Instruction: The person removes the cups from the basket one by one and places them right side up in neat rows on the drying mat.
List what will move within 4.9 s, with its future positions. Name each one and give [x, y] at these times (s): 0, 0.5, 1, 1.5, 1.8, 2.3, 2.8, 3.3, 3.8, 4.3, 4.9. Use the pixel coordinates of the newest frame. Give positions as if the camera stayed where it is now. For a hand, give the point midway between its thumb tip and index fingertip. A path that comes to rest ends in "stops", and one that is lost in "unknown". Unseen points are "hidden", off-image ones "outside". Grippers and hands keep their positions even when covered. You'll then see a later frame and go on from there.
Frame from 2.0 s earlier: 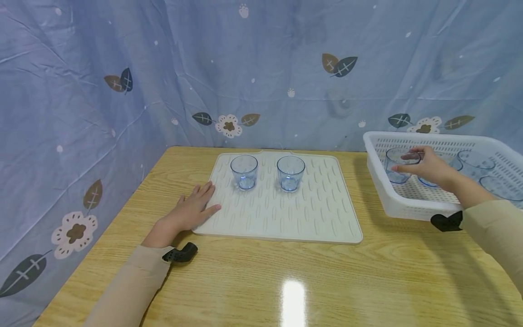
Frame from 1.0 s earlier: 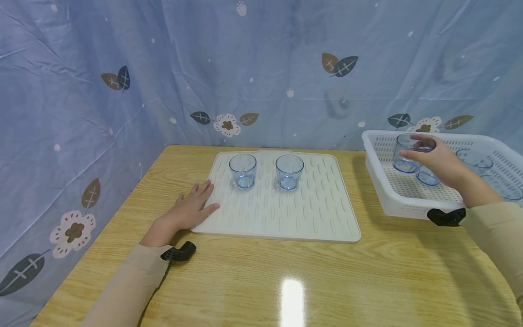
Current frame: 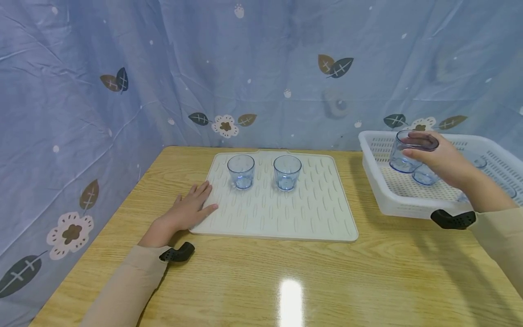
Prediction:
clear blue glass cup: [412, 151] [403, 151] [389, 153] [370, 156] [357, 159] [336, 166] [325, 173] [328, 173] stops
right hand: [409, 141] [398, 143] [384, 146] [365, 146] [353, 148] [332, 157] [320, 165] [325, 164] [327, 166] stops

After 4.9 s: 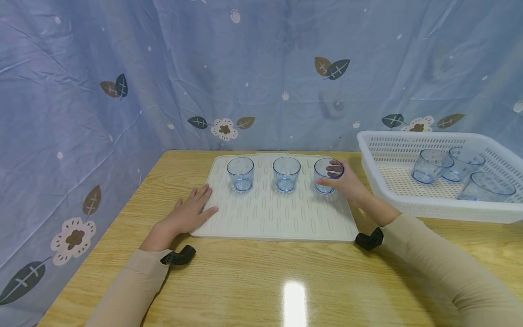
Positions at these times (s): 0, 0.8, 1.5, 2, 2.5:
right hand: [326, 169] [332, 161] [334, 154] [339, 161] [359, 164]

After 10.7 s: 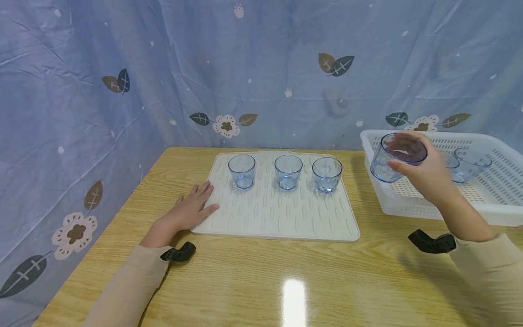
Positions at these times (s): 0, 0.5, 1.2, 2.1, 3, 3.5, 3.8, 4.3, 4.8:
clear blue glass cup: [397, 158] [365, 166] [329, 176] [282, 198] [252, 206] [237, 208] [235, 208] stops
right hand: [393, 148] [360, 158] [320, 171] [274, 194] [243, 204] [232, 205] [228, 204] stops

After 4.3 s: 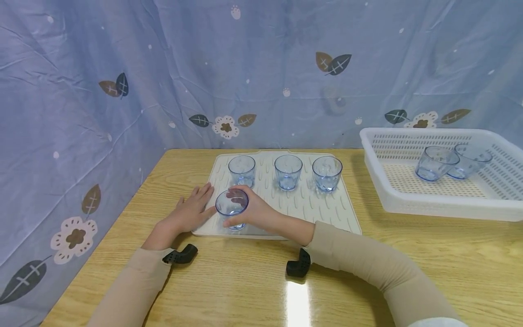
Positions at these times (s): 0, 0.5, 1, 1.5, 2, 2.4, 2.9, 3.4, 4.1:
right hand: [227, 205] [226, 206] [229, 204] [242, 202] [265, 199] [287, 202] [320, 198] [356, 179] [398, 163]

